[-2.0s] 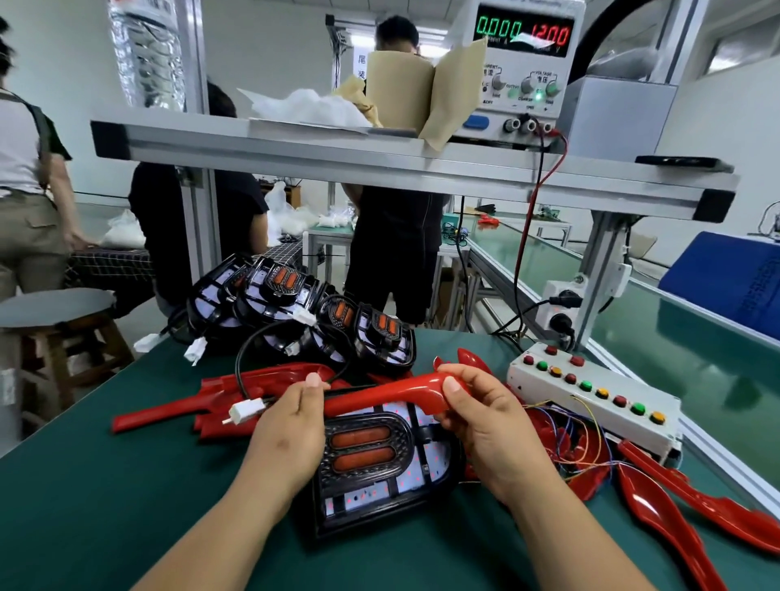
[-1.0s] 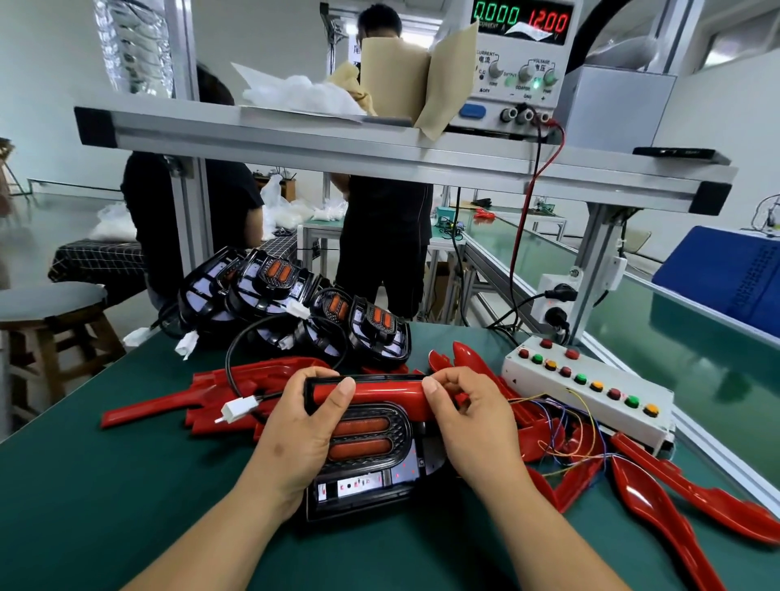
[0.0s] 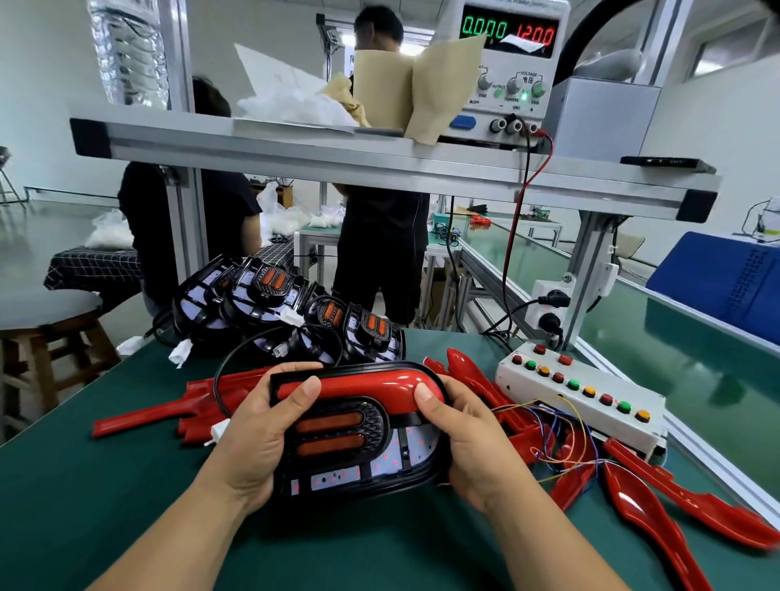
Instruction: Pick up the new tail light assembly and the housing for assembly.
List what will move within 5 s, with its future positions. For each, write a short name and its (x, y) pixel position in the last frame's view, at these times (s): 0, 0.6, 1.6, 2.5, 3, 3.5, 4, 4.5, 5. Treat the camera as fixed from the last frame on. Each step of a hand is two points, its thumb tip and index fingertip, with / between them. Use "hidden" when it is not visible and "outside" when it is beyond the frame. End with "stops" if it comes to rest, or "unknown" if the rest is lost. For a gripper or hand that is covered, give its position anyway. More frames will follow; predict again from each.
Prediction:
curved red lens strip: (363, 385) (366, 384) (366, 386) (365, 372) (374, 388) (372, 392) (373, 395) stops
curved red lens piece: (470, 373) (470, 373) (470, 373) (470, 373) (470, 373) (470, 373) (470, 373) (470, 373) (435, 370)
left hand: (317, 382)/(323, 367) (318, 375)/(326, 366) (321, 373)/(334, 374) (317, 375)/(345, 388) (327, 370)/(344, 378) (330, 376)/(341, 379) (334, 376)/(347, 382) (319, 371)/(341, 381) (319, 360)/(351, 385)
right hand: (410, 392)/(400, 379) (409, 387)/(403, 379) (404, 400)/(400, 391) (420, 366)/(437, 354) (418, 389)/(415, 385) (413, 398)/(414, 392) (418, 398)/(413, 395) (412, 399)/(411, 399) (449, 363)/(445, 374)

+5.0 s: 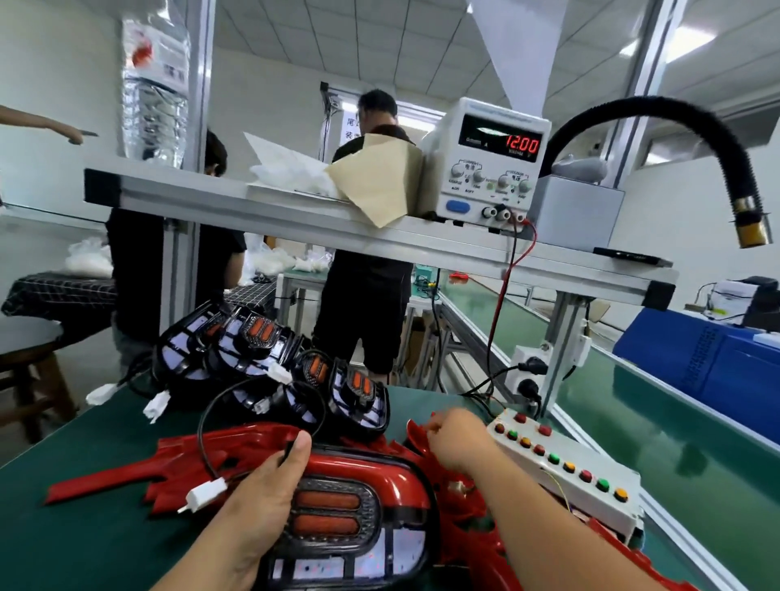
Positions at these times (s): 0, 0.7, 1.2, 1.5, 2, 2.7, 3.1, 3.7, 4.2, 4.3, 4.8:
black tail light assembly with cord: (349, 514) (312, 509) (316, 509) (322, 498) (337, 480) (364, 474) (375, 475) (381, 473) (381, 461) (391, 454) (394, 452)
curved red lens strip: (366, 470) (333, 462) (336, 461) (342, 460) (346, 441) (373, 431) (382, 431) (389, 428) (391, 418) (405, 414) (409, 411)
curved red lens strip: (478, 554) (478, 554) (474, 552) (503, 464) (357, 516) (365, 516) (380, 519) (386, 518) (383, 505) (389, 494) (392, 491)
curved red lens piece: (422, 439) (431, 451) (438, 458) stops
left hand: (311, 428)/(338, 454) (297, 427)/(296, 447) (299, 428)/(286, 448) (278, 452)/(271, 466) (285, 451)/(302, 460) (301, 431)/(320, 431) (354, 529)/(332, 430) (368, 527)/(336, 426) (337, 487)/(337, 434) (322, 487)/(335, 450) (333, 472)/(346, 459)
right hand: (434, 430)/(428, 440) (439, 440)/(439, 449) outside/(482, 571) (580, 470)/(562, 472) (412, 483)/(407, 503) (413, 486)/(401, 471) (419, 501)/(410, 462) (426, 499)/(415, 461) (426, 491)/(421, 458) (435, 482)/(428, 453) (441, 474)/(430, 448)

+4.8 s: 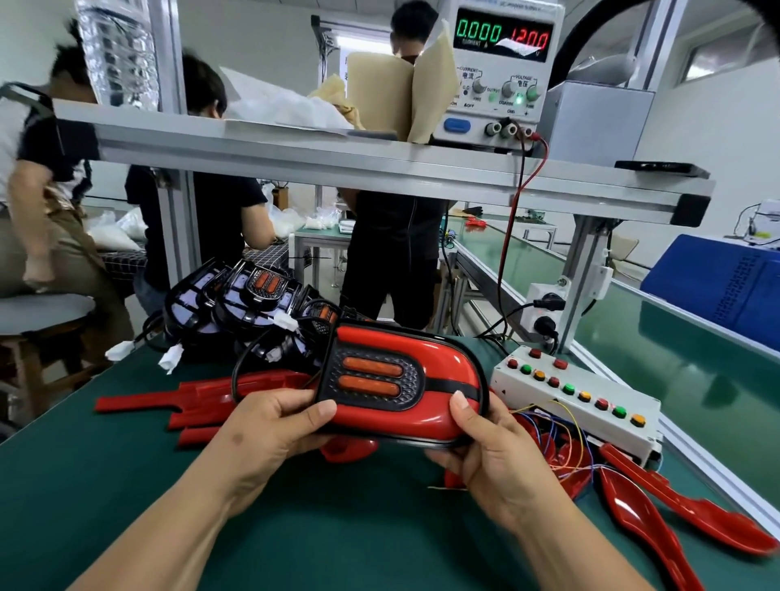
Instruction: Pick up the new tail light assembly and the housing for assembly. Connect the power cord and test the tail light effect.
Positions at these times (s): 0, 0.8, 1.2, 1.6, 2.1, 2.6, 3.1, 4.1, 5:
black tail light assembly with cord: (397, 385) (371, 429) (368, 447) (366, 499) stops
curved red lens strip: (412, 346) (374, 387) (374, 403) (375, 453) (403, 466) stops
curved red lens strip: (397, 422) (377, 475) (374, 490) (373, 548) stops
white test connector with colored wires: (467, 424) (467, 424) (467, 424) (467, 424) (467, 424) (468, 413) (472, 386) (455, 396) (444, 408)
left hand: (336, 406)/(351, 395) (319, 354)/(305, 358) (295, 369)/(314, 390) (309, 410)/(307, 455) (239, 420)/(255, 414) (224, 382)/(230, 372) (255, 256)/(237, 224) (409, 373)/(429, 384) (425, 387)/(436, 385)
right hand: (447, 404)/(437, 382) (430, 378)/(428, 380) (446, 396)/(434, 433) (446, 453)/(466, 506) (491, 413)/(471, 399) (488, 404)/(483, 406) (485, 387)/(482, 386) (464, 398)/(464, 408) (453, 411)/(452, 414)

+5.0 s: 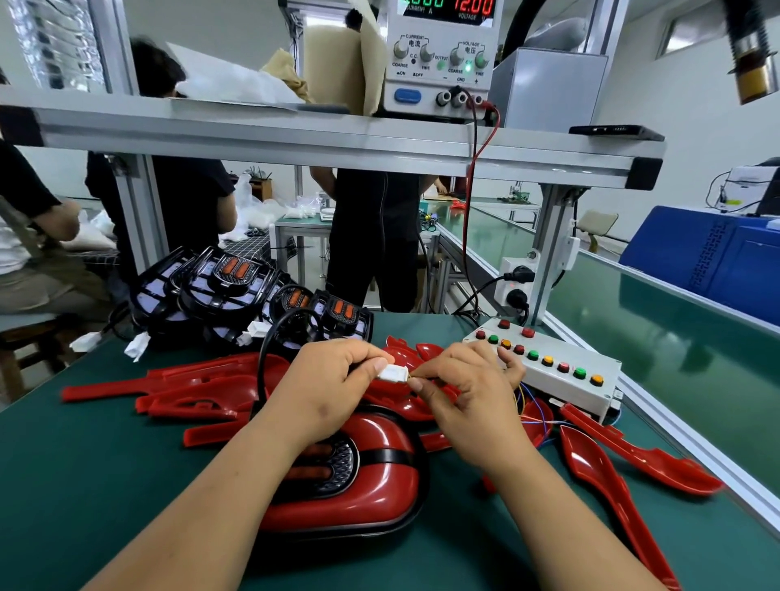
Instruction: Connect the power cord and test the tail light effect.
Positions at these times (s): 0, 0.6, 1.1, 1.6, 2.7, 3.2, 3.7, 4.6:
black tail light assembly with cord: (335, 470) (335, 470) (330, 466) (337, 426) stops
curved red lens strip: (368, 431) (368, 431) (332, 418) (328, 379) (336, 380) stops
curved red lens strip: (346, 509) (346, 509) (335, 507) (341, 462) stops
white test connector with colored wires: (400, 374) (431, 369) (440, 379) (430, 376) stops
left hand: (381, 356)/(394, 354) (330, 341)/(344, 323) (276, 378)/(290, 403) (274, 356)/(293, 356) stops
right hand: (410, 377)/(408, 380) (443, 366)/(437, 363) (462, 371)/(458, 364) (449, 363)/(463, 352) (441, 368)/(466, 338) (442, 366)/(463, 345) (447, 368)/(461, 347) (508, 370)/(558, 364)

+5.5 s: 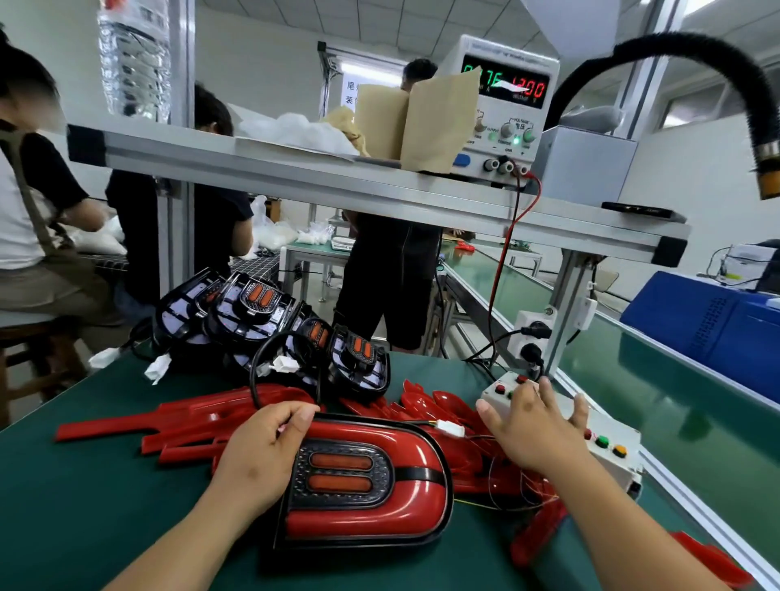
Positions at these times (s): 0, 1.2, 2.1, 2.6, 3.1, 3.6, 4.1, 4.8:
white test connector with colored wires: (455, 429) (455, 429) (455, 429) (455, 429) (455, 429) (446, 427) (448, 412) (456, 415)
right hand: (480, 397)/(515, 393) (465, 392)/(488, 377) (455, 395)/(486, 398) (456, 395)/(487, 405) (465, 388)/(482, 387) (439, 423)/(446, 415) (441, 409)/(446, 404) (444, 416)/(450, 411)

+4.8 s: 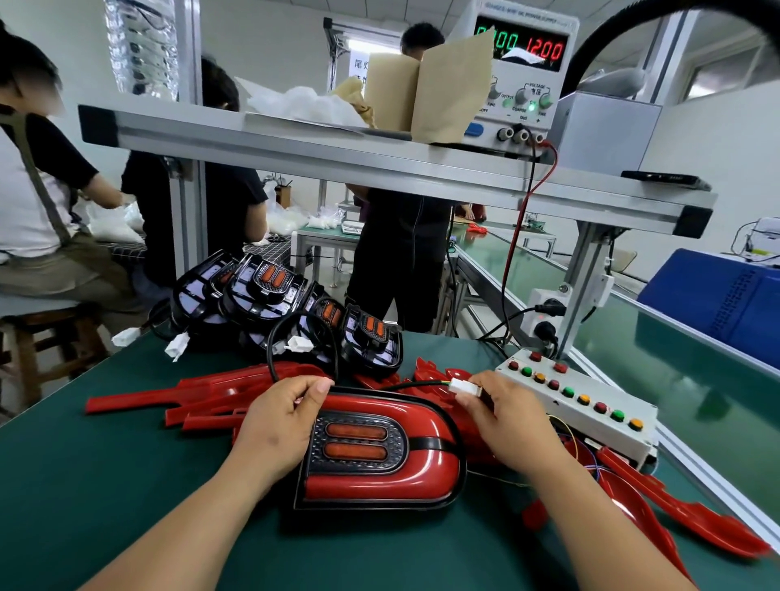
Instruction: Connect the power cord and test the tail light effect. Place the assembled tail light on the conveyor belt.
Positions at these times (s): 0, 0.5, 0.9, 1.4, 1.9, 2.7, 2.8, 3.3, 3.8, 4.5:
black tail light assembly with cord: (379, 448) (379, 449) (379, 446) (381, 442) (419, 400) (380, 328) (369, 329) (369, 325) (620, 352) outside
curved red lens strip: (392, 409) (393, 410) (395, 407) (393, 401) (445, 367) (422, 311) (410, 312) (409, 320) (680, 356) outside
curved red lens strip: (385, 486) (385, 487) (382, 490) (379, 481) (409, 448) (363, 348) (352, 345) (341, 339) (576, 338) outside
left hand: (326, 378)/(335, 373) (326, 377)/(335, 374) (341, 399)/(347, 363) (311, 358)/(312, 321) (281, 368)/(284, 330) (372, 388)/(332, 315) (374, 378)/(319, 310) (335, 356)/(324, 296) (567, 332)/(531, 303) outside
right hand: (457, 390)/(463, 386) (453, 399)/(455, 390) (445, 392)/(444, 389) (425, 388)/(422, 391) (462, 361)/(450, 364) (449, 319)/(414, 325) (432, 318)/(401, 329) (430, 334)/(396, 339) (677, 383)/(657, 367) outside

